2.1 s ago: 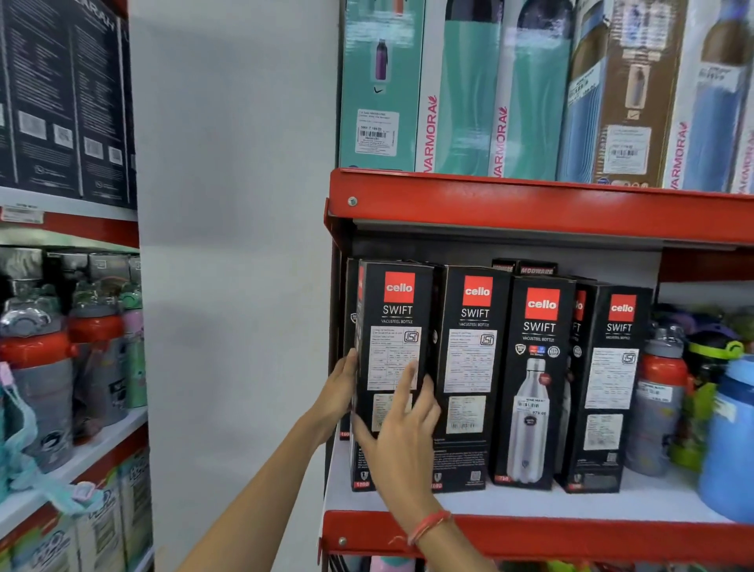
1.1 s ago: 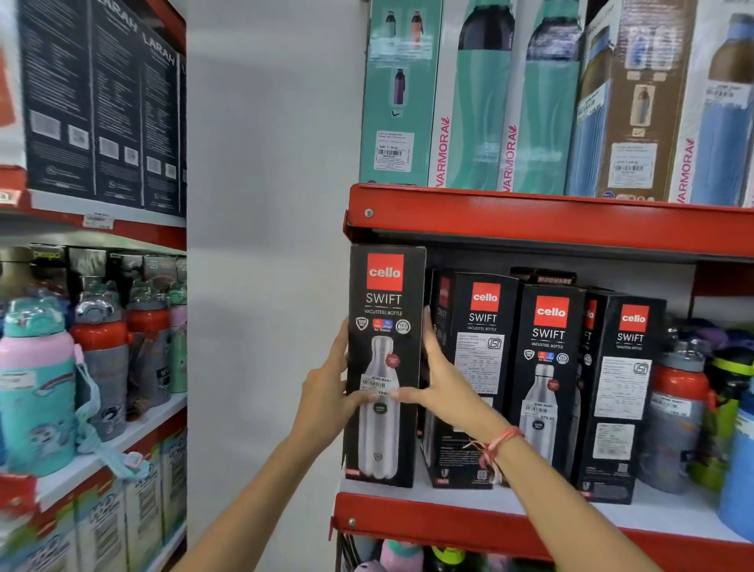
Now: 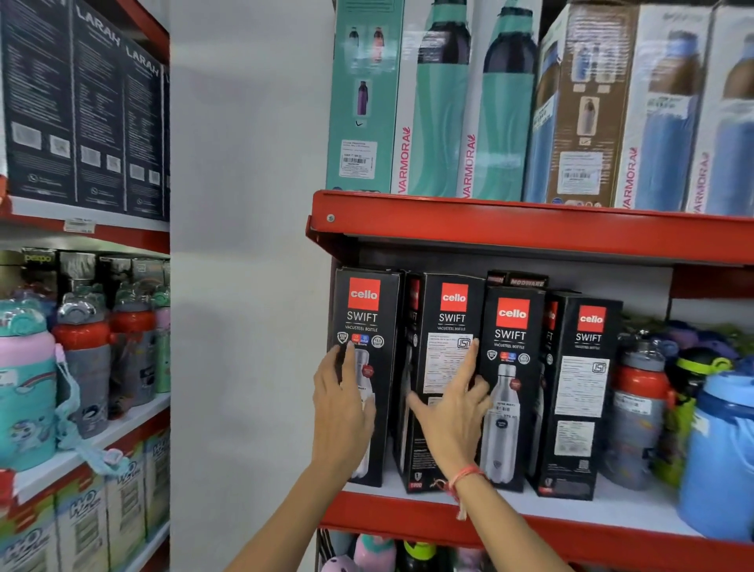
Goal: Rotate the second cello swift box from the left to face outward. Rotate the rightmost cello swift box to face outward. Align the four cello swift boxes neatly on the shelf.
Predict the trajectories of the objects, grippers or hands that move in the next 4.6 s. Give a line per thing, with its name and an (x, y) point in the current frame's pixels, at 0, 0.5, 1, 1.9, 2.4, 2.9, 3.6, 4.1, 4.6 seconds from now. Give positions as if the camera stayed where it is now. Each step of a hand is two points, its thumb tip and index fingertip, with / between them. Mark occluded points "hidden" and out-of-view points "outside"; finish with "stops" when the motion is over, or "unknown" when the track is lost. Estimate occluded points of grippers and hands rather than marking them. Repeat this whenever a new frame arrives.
black Cello Swift bottle box: (445, 382) (463, 384) (447, 378) (442, 378) stops
black Cello Swift bottle box: (577, 396) (577, 396) (577, 396) (577, 396) (578, 395) (618, 385) (606, 390) (580, 394) (582, 394)
left hand: (369, 393)/(350, 343) (456, 415)/(430, 349) (462, 403)/(414, 328) (448, 394)/(408, 342) (536, 402)/(529, 377) (604, 414)/(554, 359) (604, 412)/(563, 343) (571, 420)/(544, 365) (402, 415)/(406, 403)
right hand: (405, 391)/(478, 344) (457, 413)/(518, 322) (470, 388)/(483, 315) (499, 354)/(499, 340) (544, 402)/(621, 380) (624, 404)/(656, 352) (620, 373)/(604, 353) (600, 389)/(595, 359) (477, 417)/(467, 396)

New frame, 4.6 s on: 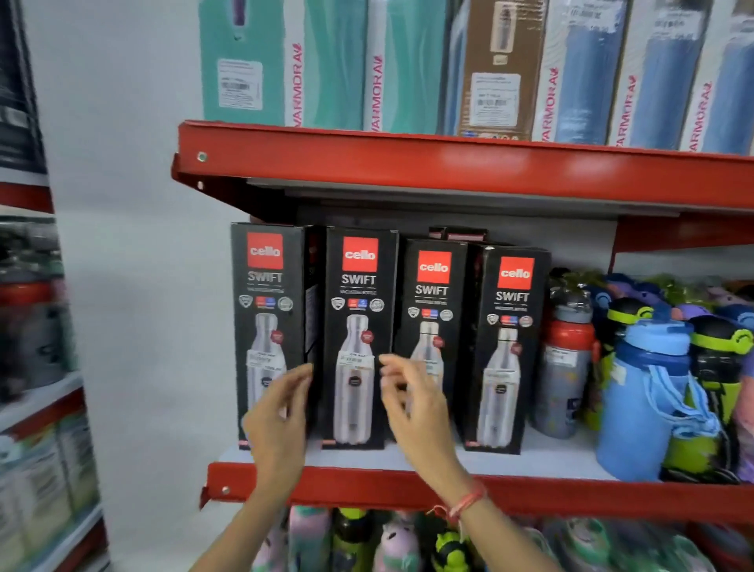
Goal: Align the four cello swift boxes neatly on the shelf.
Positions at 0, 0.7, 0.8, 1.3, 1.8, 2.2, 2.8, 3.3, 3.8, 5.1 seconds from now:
black Cello Swift bottle box: (270, 336) (258, 342) stops
black Cello Swift bottle box: (429, 340) (429, 340) (429, 340) (429, 340) (429, 340) (429, 340) (429, 340) (428, 345) (432, 357) (429, 355)
black Cello Swift bottle box: (505, 350) (505, 350) (505, 350) (505, 350) (505, 350) (505, 350) (505, 350) (505, 350) (505, 350) (519, 361)
left hand: (307, 382)/(311, 369) (224, 416)/(221, 371) (219, 424)/(215, 378) (231, 441)/(234, 399) (336, 411)/(314, 376) (318, 445)/(303, 398) (367, 465)/(372, 422) (416, 413)/(387, 381) (415, 450)/(392, 403) (502, 441)/(485, 403)
right hand: (385, 380)/(377, 358) (261, 431)/(294, 372) (261, 437)/(293, 378) (302, 440)/(317, 389) (361, 424)/(384, 379) (367, 453)/(384, 397) (420, 448)/(436, 404) (447, 434)/(450, 391) (460, 467)/(454, 417) (539, 446)/(545, 397)

